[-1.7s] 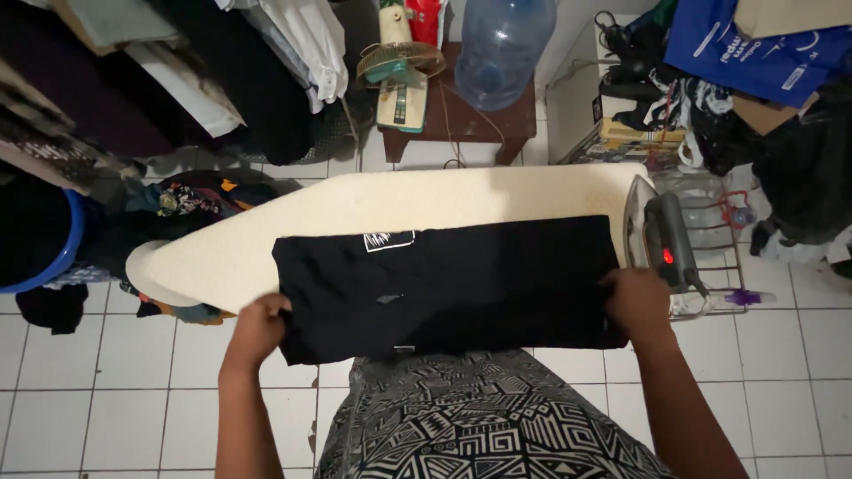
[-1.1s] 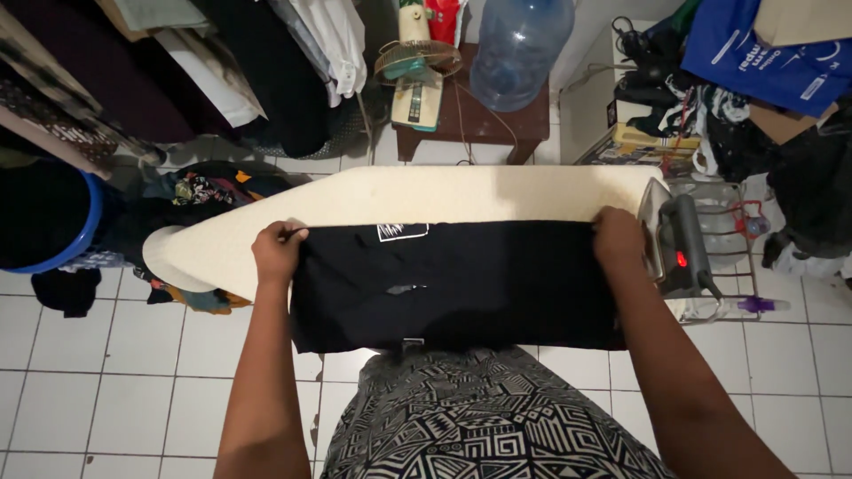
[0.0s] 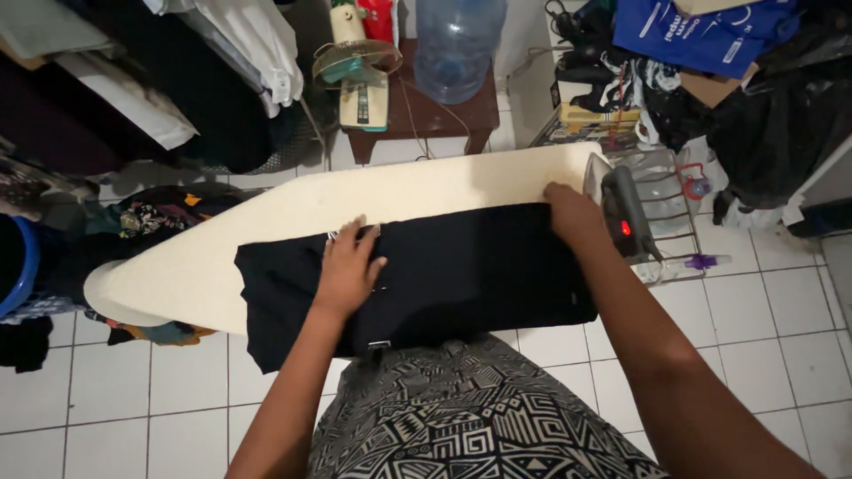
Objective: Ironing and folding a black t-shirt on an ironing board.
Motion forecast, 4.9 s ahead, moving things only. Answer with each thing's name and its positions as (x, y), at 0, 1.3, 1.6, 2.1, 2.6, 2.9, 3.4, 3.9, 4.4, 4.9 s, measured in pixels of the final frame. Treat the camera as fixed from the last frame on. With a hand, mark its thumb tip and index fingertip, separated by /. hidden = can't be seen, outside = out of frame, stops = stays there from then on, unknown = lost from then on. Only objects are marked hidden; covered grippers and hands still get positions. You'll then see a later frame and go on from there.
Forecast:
black t-shirt with face print: (419, 279) (394, 282) (395, 282) (397, 287) (389, 283) (390, 286) (389, 291) (379, 293) (394, 294) (405, 289)
clothes iron: (620, 213) (488, 236) (464, 250) (394, 252) (498, 229) (506, 239) (382, 255) (452, 245) (523, 245) (523, 245)
left hand: (382, 260)/(374, 228) (257, 246)/(241, 243) (248, 244)/(243, 243) (250, 243)/(249, 245) (247, 243)/(248, 243) (245, 242)/(245, 242) (247, 245)/(244, 244) (239, 273)/(223, 273) (262, 300)/(257, 306) (271, 303)/(269, 296)
right hand: (558, 200)/(552, 192) (470, 239)/(481, 218) (451, 255)/(458, 231) (390, 256)/(397, 233) (485, 219)/(502, 202) (496, 238)/(513, 215) (385, 259)/(396, 236) (452, 243)/(469, 221) (375, 264)/(381, 242) (353, 288)/(360, 274)

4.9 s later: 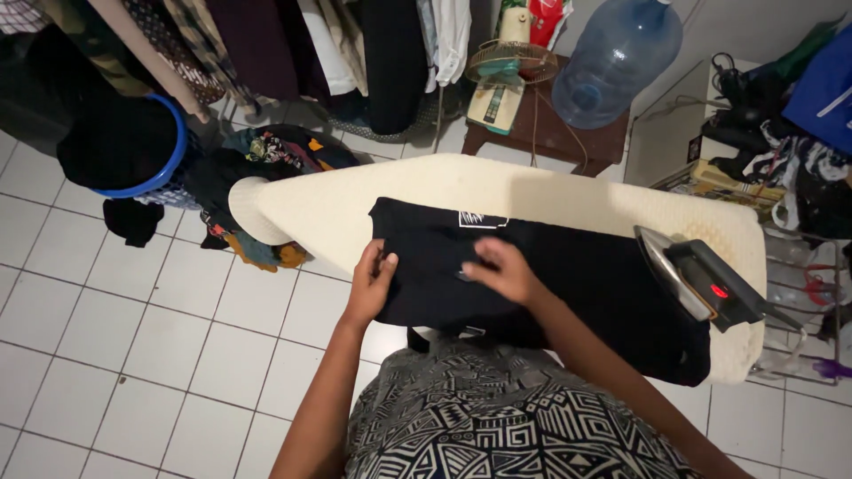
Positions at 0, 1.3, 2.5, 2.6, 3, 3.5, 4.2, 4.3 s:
black t-shirt with face print: (535, 289) (532, 294) (519, 288) (519, 288) (506, 287) (505, 279) stops
clothes iron: (700, 279) (700, 279) (700, 279) (700, 279) (641, 263) (415, 271) (383, 229) (381, 212)
left hand: (395, 258)/(394, 251) (403, 269)/(376, 241) (418, 224)/(392, 201) (393, 212)/(377, 196) (365, 203)/(353, 204) (331, 203)/(331, 201) (297, 222)/(298, 217) (302, 219)/(303, 212)
right hand: (468, 270)/(476, 259) (470, 273)/(497, 243) (563, 236)/(574, 212) (615, 242)/(644, 216) (626, 257)/(657, 248) (410, 275)/(424, 250) (382, 230)/(402, 218) (379, 211)/(401, 198)

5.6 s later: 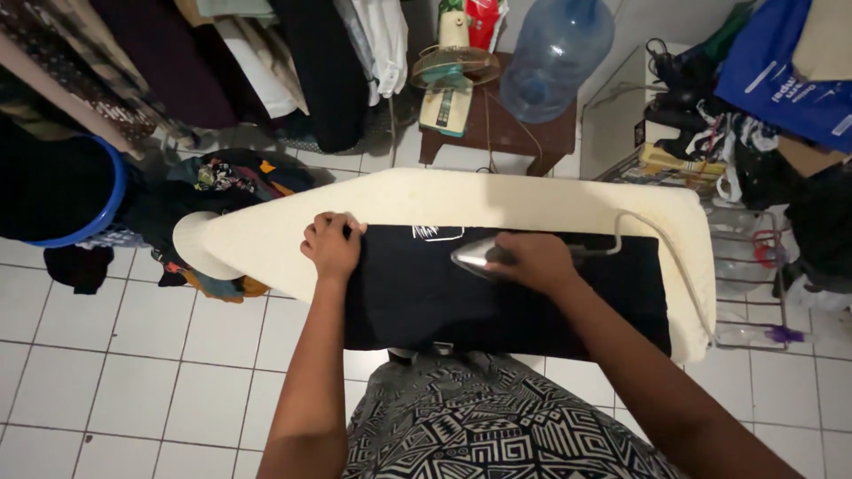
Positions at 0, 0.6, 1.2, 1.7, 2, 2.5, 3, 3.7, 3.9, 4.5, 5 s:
black t-shirt with face print: (506, 291) (497, 287) (497, 287) (497, 287) (497, 287) (496, 275) (454, 273) (434, 275) (434, 275) (434, 278) (480, 248)
clothes iron: (503, 259) (636, 263) (776, 291) (752, 277) stops
left hand: (362, 229)/(352, 223) (476, 285)/(465, 245) (479, 280)/(466, 243) (493, 288)/(480, 252) (495, 295)/(481, 256) (495, 304)/(486, 266) (431, 245)/(452, 232) (364, 266)/(379, 247) (366, 245)/(361, 220) (381, 276)/(343, 262) (423, 253)/(395, 238)
right hand: (489, 268)/(501, 249) (606, 243)/(628, 240) (742, 257)/(778, 259) (716, 242)/(745, 246) (661, 275)/(691, 266) (633, 281)/(638, 280) (498, 236)/(504, 226) (497, 277)/(507, 266) (511, 258)/(525, 253) (498, 259)/(523, 263) (542, 216)/(561, 208)

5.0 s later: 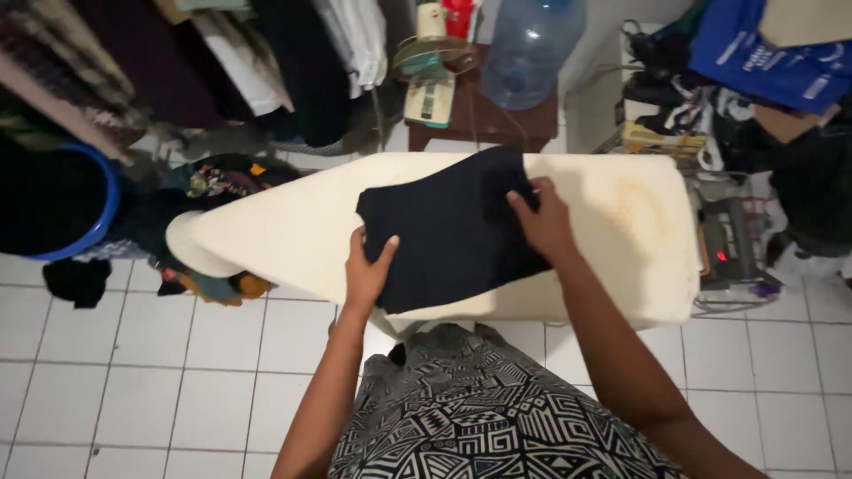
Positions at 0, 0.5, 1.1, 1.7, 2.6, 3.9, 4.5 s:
black t-shirt with face print: (453, 232) (471, 227) (472, 226) (473, 222) (479, 215) stops
clothes iron: (722, 242) (722, 242) (722, 242) (722, 242) (722, 242) (436, 210) (454, 264)
left hand: (396, 240)/(368, 228) (490, 276)/(486, 235) (447, 292)/(466, 267) (427, 293)/(444, 266) (455, 250)/(417, 216) (415, 281)/(387, 274) (357, 242)/(354, 237)
right hand: (510, 196)/(529, 187) (561, 277)/(562, 256) (561, 279)/(567, 271) (563, 278)/(563, 281) (637, 231)/(668, 216) (425, 200)/(444, 194) (444, 264)/(460, 254)

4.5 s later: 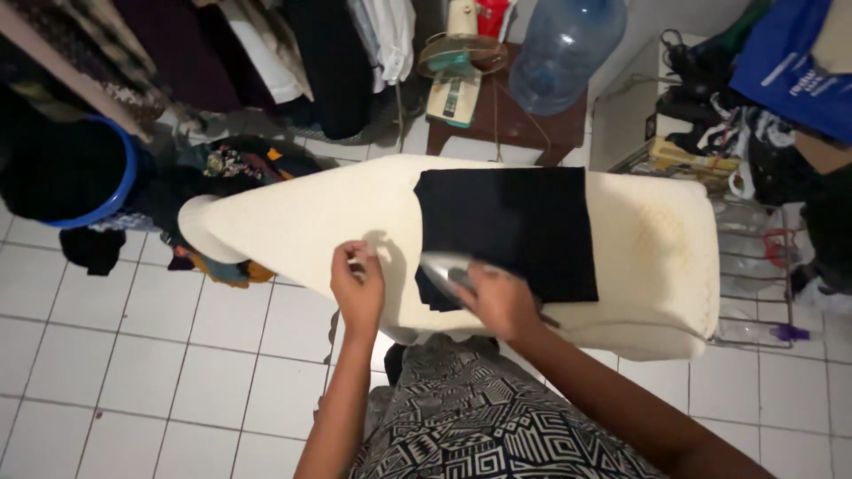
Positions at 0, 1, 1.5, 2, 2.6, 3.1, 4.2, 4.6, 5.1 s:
black t-shirt with face print: (506, 237) (506, 237) (488, 237) (496, 153) (483, 228) (491, 239) (481, 247) stops
clothes iron: (469, 285) (656, 235) (656, 248) (656, 248) (656, 248) (656, 248) (440, 206) (448, 173) (509, 213)
left hand: (371, 252)/(367, 247) (486, 255)/(468, 216) (480, 271)/(480, 260) (433, 141)/(493, 140) (438, 279)/(440, 271) (443, 304)/(426, 287) (474, 317)/(420, 271) (473, 316)/(419, 268) (492, 310)/(456, 257)
right hand: (457, 282)/(474, 273) (643, 211)/(674, 218) (556, 226)/(582, 222) (529, 195)/(532, 161) (542, 281)/(558, 270) (604, 269)/(610, 268) (420, 201)/(432, 181) (425, 167)/(436, 152) (499, 218)/(506, 192)

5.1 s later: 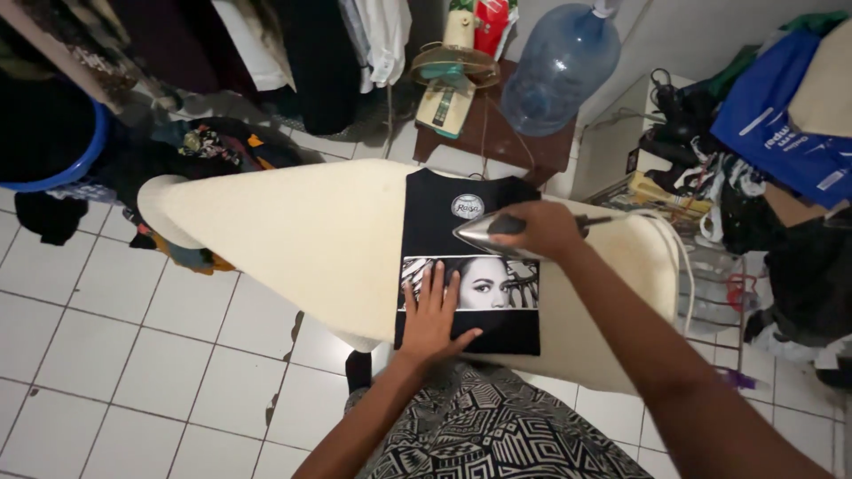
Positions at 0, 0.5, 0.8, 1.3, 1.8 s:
clothes iron: (506, 234) (573, 206) (669, 261) (740, 341) (710, 334)
left hand: (478, 329)/(447, 272) (479, 328)/(453, 274) (453, 306)/(433, 274) (423, 291)/(411, 277) (430, 288)/(417, 286)
right hand: (495, 239)/(504, 213) (559, 183)/(583, 180) (653, 233)/(685, 234) (732, 307)/(764, 316) (702, 299)/(723, 311)

